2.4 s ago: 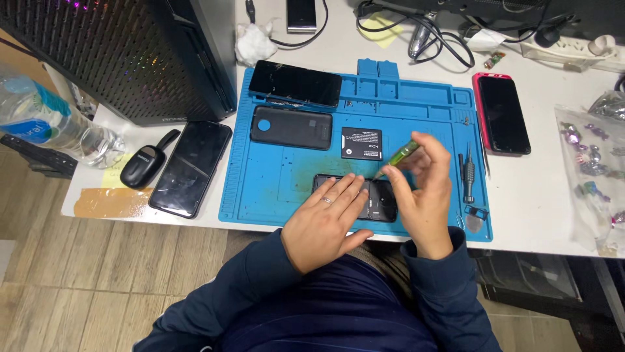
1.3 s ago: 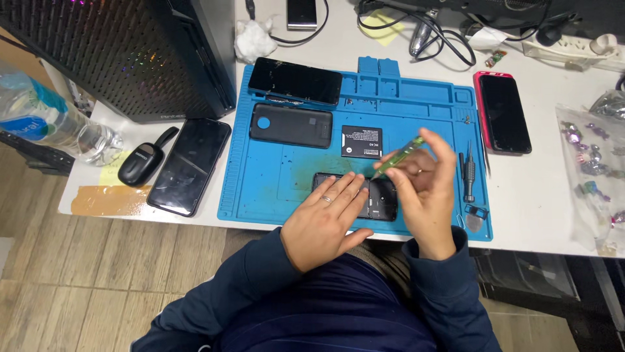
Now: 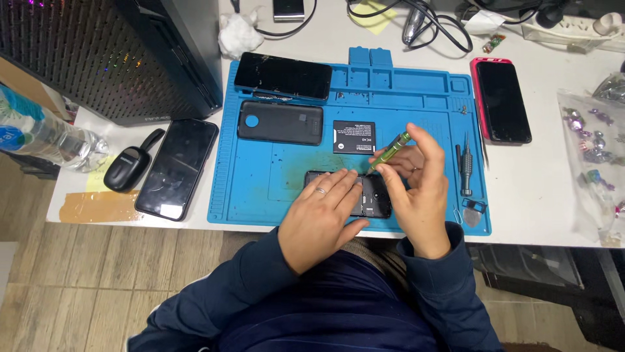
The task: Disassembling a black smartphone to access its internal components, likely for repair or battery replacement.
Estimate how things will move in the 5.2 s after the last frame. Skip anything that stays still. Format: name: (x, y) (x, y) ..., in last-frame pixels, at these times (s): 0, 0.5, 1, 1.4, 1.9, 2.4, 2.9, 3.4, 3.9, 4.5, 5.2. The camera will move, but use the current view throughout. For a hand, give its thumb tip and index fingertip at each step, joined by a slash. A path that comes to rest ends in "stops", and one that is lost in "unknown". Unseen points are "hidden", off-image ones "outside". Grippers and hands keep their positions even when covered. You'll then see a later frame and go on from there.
right hand: (382, 165)/(412, 126) (383, 166)/(414, 126) (384, 165)/(416, 126) (384, 167)/(406, 130) (377, 166)/(402, 131) (376, 166)/(391, 129) (368, 169)/(392, 127) (375, 163)/(397, 125) (378, 163)/(398, 124) (381, 164)/(402, 127) (381, 163)/(404, 126)

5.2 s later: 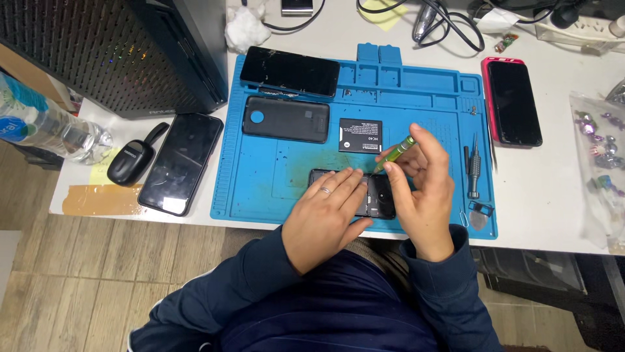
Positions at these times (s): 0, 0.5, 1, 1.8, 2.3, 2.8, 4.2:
green precision screwdriver: (394, 154) (408, 150) (410, 151) (408, 151) (396, 155) (389, 153) (386, 154)
right hand: (389, 163)/(414, 126) (400, 156)/(438, 120) (401, 156)/(441, 124) (401, 158)/(439, 124) (384, 163)/(411, 129) (390, 160)/(408, 124) (383, 167)/(401, 131)

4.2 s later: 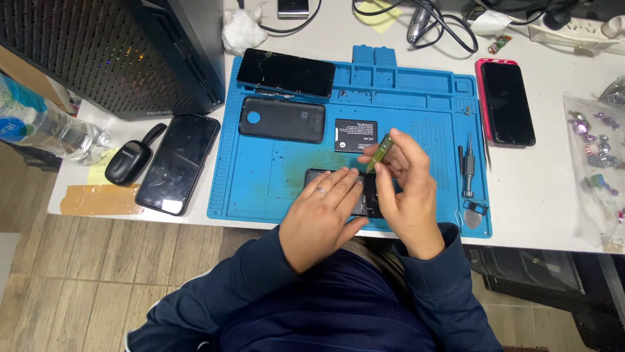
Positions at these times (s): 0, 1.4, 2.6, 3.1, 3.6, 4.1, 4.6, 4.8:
green precision screwdriver: (380, 153) (395, 148) (417, 151) (418, 152) stops
left hand: (367, 219)/(361, 184) (366, 220)/(360, 183) (354, 183)/(355, 183) (300, 147)/(301, 148) (306, 164)/(314, 158) (367, 217)/(361, 176) stops
right hand: (378, 166)/(394, 130) (383, 161)/(422, 119) (399, 162)/(454, 123) (401, 162)/(456, 127) (401, 161)/(452, 128) (413, 156)/(454, 129) (413, 157)/(448, 131) (413, 157)/(447, 131)

